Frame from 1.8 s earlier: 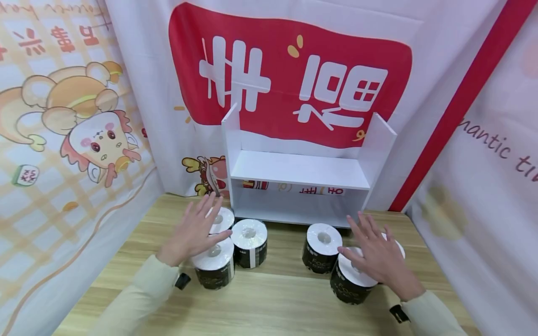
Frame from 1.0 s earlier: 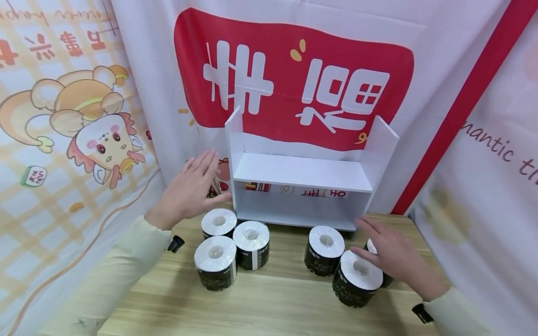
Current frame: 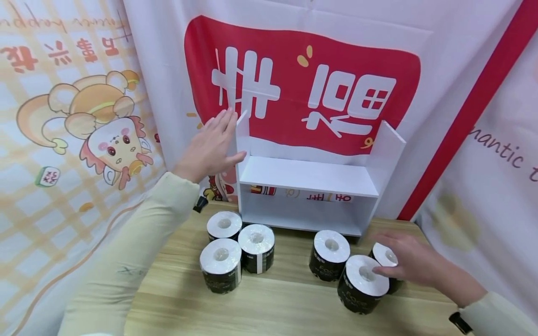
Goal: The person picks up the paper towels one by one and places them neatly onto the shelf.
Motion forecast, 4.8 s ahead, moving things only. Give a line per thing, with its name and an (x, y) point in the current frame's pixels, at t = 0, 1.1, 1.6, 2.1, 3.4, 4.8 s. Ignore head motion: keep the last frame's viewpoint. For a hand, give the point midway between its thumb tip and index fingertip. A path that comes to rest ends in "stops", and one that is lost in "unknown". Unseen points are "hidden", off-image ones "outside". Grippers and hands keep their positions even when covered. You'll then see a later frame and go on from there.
black-wrapped paper roll: (363, 284) (363, 284) (363, 284) (363, 284) (363, 284) (367, 272)
right hand: (366, 253) (362, 282) (360, 287) (359, 289) (362, 290) (368, 275)

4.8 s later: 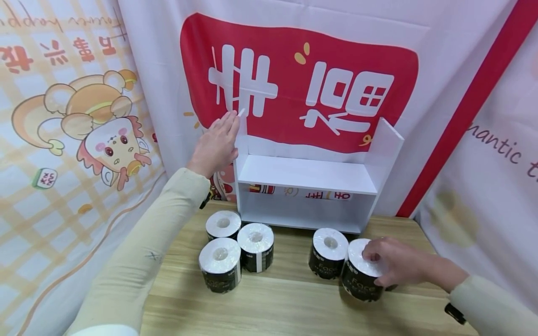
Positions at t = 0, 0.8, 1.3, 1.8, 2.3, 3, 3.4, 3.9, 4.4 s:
black-wrapped paper roll: (366, 270) (368, 243) (356, 220) (336, 202) (313, 192) (287, 177) (277, 171) (272, 165) (271, 157)
right hand: (367, 273) (366, 245) (356, 222) (334, 203) (313, 193) (284, 178) (275, 173) (269, 167) (266, 159)

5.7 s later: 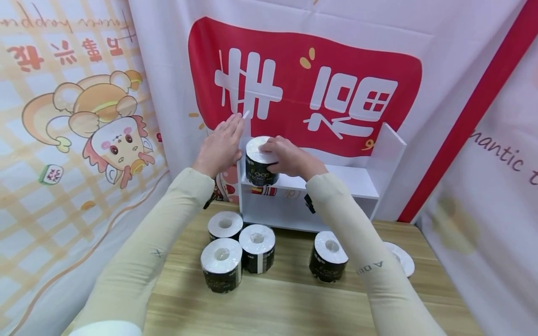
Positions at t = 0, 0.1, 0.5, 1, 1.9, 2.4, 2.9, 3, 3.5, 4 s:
right hand: (259, 161) (258, 162) (256, 161) (258, 157) (276, 160) (290, 184) (303, 213) (306, 218) (319, 235) (327, 246)

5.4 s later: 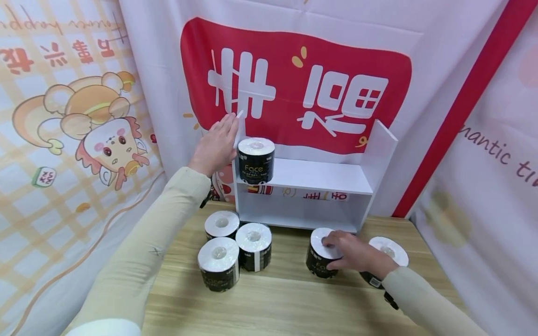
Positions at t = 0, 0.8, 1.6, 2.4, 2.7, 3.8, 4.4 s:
black-wrapped paper roll: (324, 253) (324, 252) (324, 253) (325, 250) (326, 247) (319, 216) (313, 198)
right hand: (321, 256) (320, 254) (320, 253) (320, 248) (320, 244) (314, 215) (307, 196)

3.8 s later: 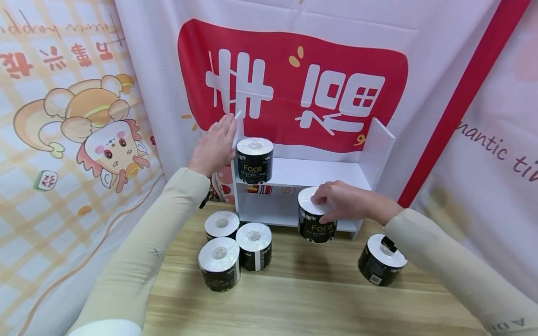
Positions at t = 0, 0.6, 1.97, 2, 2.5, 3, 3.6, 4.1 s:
black-wrapped paper roll: (317, 215) (311, 196) (297, 154) (297, 153) (295, 153) (292, 159) (290, 163) (289, 163)
right hand: (313, 214) (306, 195) (291, 153) (291, 152) (289, 152) (286, 159) stops

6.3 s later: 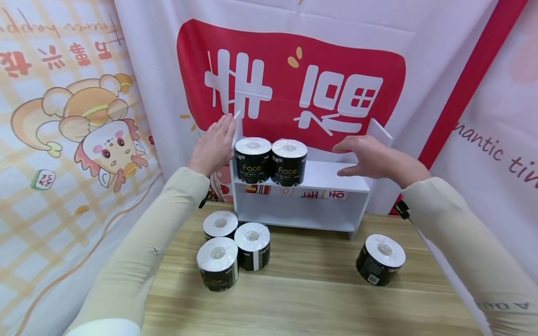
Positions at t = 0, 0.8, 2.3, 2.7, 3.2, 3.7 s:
right hand: (331, 166) (367, 192) (384, 247) (381, 256) (379, 260) (376, 264)

